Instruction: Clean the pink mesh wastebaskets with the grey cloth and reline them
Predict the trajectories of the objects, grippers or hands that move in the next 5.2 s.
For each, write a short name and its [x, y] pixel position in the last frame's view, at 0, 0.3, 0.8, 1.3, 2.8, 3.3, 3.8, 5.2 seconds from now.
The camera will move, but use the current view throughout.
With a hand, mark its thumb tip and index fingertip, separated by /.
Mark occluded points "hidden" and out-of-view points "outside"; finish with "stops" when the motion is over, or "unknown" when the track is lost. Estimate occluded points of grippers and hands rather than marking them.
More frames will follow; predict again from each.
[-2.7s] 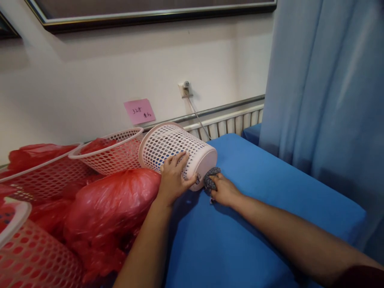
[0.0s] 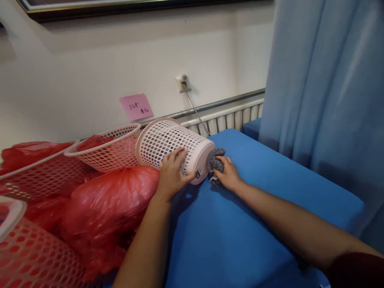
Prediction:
grey cloth: [215, 163] [203, 188] [209, 170] [208, 182] [202, 180] [215, 158] [214, 158] [215, 151]
right hand: [215, 172]/[213, 160] [208, 198]/[200, 191] [207, 187]/[207, 168] [216, 199]/[205, 180] [206, 188]/[202, 181] [213, 168]/[215, 156] [213, 169]/[214, 155] [213, 163]/[214, 149]

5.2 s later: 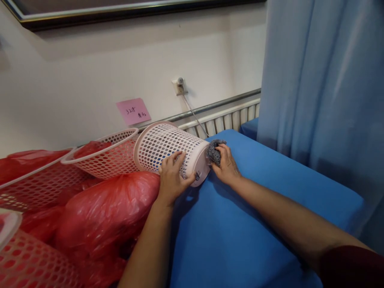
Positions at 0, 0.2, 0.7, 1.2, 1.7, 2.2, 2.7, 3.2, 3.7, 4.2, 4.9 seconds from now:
grey cloth: [214, 153] [205, 161] [203, 169] [204, 163] [212, 164] [207, 174] [207, 178] [212, 170] [214, 164] [202, 168] [204, 172]
right hand: [212, 165]/[212, 151] [210, 175]/[201, 165] [206, 181]/[198, 170] [211, 177]/[202, 166] [213, 172]/[211, 162] [211, 182]/[206, 175] [213, 182]/[207, 176] [215, 178]/[212, 168] [219, 172]/[212, 164] [208, 179]/[198, 170] [208, 184]/[199, 173]

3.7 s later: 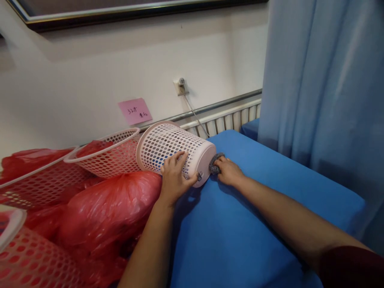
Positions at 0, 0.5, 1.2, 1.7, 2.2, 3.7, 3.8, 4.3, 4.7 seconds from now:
grey cloth: [215, 164] [203, 167] [204, 171] [207, 177] [213, 165] [221, 164] [220, 164] [220, 161] [206, 173]
right hand: [220, 172]/[213, 164] [208, 178]/[199, 170] [208, 184]/[199, 172] [210, 184]/[206, 178] [208, 177]/[212, 162] [226, 160]/[221, 161] [224, 160]/[220, 162] [223, 163]/[222, 159] [206, 180]/[208, 170]

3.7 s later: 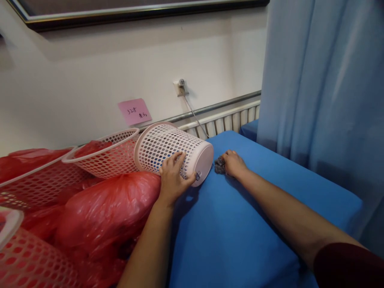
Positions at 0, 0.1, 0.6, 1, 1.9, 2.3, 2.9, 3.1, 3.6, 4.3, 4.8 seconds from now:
grey cloth: [220, 165] [220, 165] [220, 161] [206, 174] [216, 150] [215, 151] [205, 161] [203, 170] [202, 185] [209, 169] [204, 180]
right hand: [225, 161]/[220, 162] [224, 161]/[220, 163] [222, 164]/[222, 160] [206, 181]/[208, 171] [215, 161]/[217, 149] [215, 162]/[215, 149] [209, 172]/[203, 159] [206, 178]/[199, 167] [209, 190]/[198, 183] [213, 172]/[211, 165] [208, 183]/[207, 177]

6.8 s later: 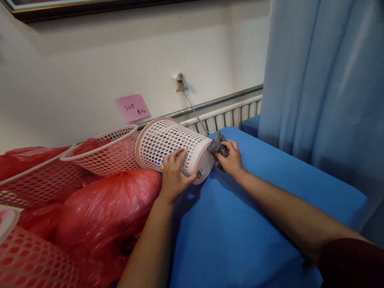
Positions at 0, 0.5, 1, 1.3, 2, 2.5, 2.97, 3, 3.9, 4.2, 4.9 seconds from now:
grey cloth: [218, 148] [216, 154] [203, 172] [209, 173] [213, 164] [216, 168] [211, 158] [213, 156] [218, 156] [217, 151] [218, 158]
right hand: [216, 156]/[217, 147] [214, 156]/[216, 149] [204, 182]/[203, 177] [211, 174]/[210, 169] [212, 166]/[212, 161] [212, 162]/[214, 159] [210, 159]/[212, 154] [212, 157]/[215, 151] [216, 157]/[221, 148] [215, 157]/[220, 145] [216, 153]/[221, 149]

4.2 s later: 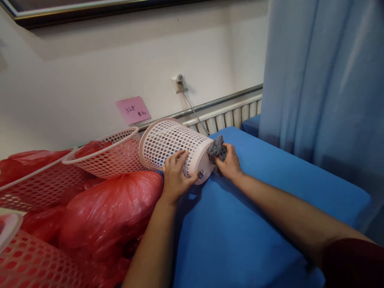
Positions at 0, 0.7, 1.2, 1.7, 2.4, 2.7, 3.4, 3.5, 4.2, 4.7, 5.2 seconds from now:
grey cloth: [218, 152] [219, 159] [204, 177] [215, 160] [221, 148] [219, 172] [207, 170] [206, 172] [216, 162] [216, 170] [222, 165]
right hand: [216, 158]/[220, 146] [217, 154]/[222, 150] [210, 183]/[204, 174] [215, 165]/[216, 154] [219, 152]/[223, 142] [215, 167]/[218, 159] [207, 171]/[209, 159] [207, 178]/[205, 167] [213, 160]/[217, 152] [213, 168]/[214, 159] [218, 160]/[221, 154]

